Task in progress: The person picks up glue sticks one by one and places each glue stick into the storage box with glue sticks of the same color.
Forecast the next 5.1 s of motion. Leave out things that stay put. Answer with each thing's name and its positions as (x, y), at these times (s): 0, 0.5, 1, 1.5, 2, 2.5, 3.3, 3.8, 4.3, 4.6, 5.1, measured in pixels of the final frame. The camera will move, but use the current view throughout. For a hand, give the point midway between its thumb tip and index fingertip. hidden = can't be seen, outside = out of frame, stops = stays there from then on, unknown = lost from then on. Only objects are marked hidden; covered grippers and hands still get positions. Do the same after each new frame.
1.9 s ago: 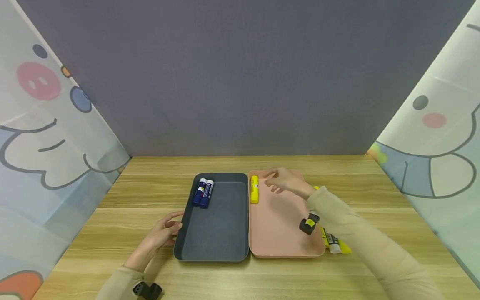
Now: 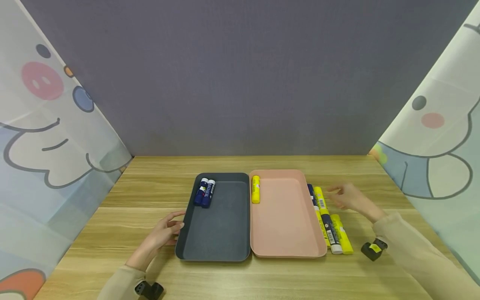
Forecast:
yellow glue stick: (342, 233) (342, 233) (342, 233) (342, 233) (342, 233) (343, 234) (342, 234) (342, 227) (336, 219) (331, 213) (322, 205)
right hand: (332, 197) (341, 210) (344, 216) (345, 222) (344, 225) (345, 227) (345, 226) (346, 219) (340, 210) (335, 204) (326, 196)

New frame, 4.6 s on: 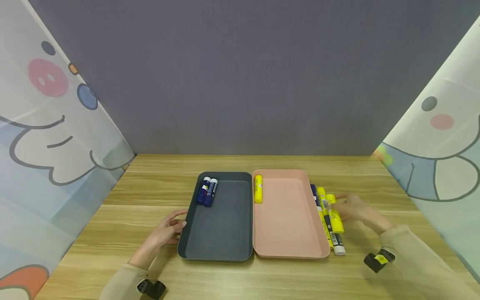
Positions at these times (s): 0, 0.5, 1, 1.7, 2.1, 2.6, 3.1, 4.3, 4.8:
yellow glue stick: (335, 213) (325, 205) (315, 199) (301, 191) (293, 189) (283, 188) (279, 188) (266, 188) (266, 188)
right hand: (338, 205) (329, 197) (317, 190) (302, 182) (294, 182) (282, 181) (279, 182) (275, 179) (276, 178)

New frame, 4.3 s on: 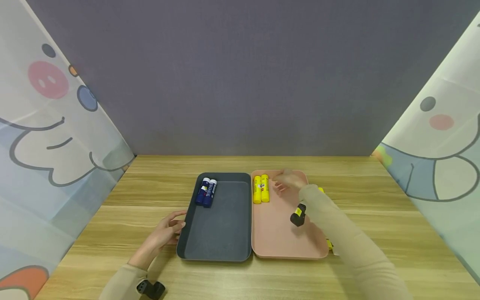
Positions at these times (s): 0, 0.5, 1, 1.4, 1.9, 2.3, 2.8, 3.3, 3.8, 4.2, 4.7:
right hand: (274, 180) (275, 179) (281, 181) (291, 181) (302, 182) (312, 183) (322, 185) (327, 190) (327, 193) stops

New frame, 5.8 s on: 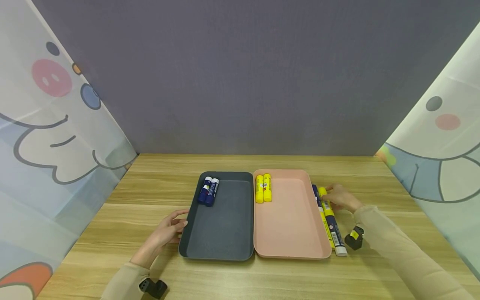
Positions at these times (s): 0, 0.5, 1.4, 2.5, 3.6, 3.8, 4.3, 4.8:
yellow glue stick: (325, 202) (327, 200) (322, 188) (294, 185) (287, 188) stops
right hand: (329, 198) (331, 195) (324, 181) (295, 178) (286, 183) (287, 183) (289, 177) (298, 176)

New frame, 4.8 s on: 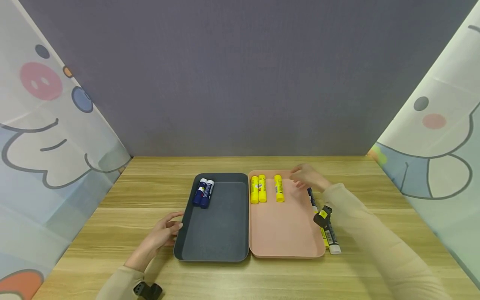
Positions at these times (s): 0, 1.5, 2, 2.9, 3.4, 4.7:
dark blue glue stick with white end: (331, 238) (331, 238) (331, 238) (332, 234) (331, 235) (333, 225)
right hand: (292, 176) (327, 198) (332, 217) (332, 226) (333, 227) (334, 215)

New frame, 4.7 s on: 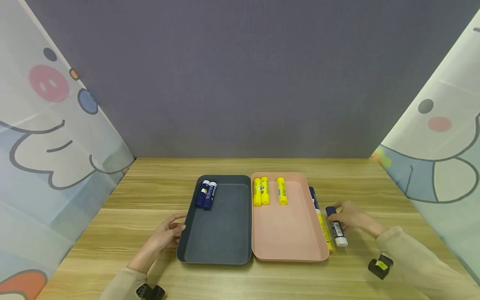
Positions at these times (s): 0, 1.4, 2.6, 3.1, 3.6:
dark blue glue stick with white end: (337, 227) (311, 200) (284, 189) (272, 188) (260, 187)
right hand: (338, 217) (312, 191) (284, 180) (270, 180) (257, 181)

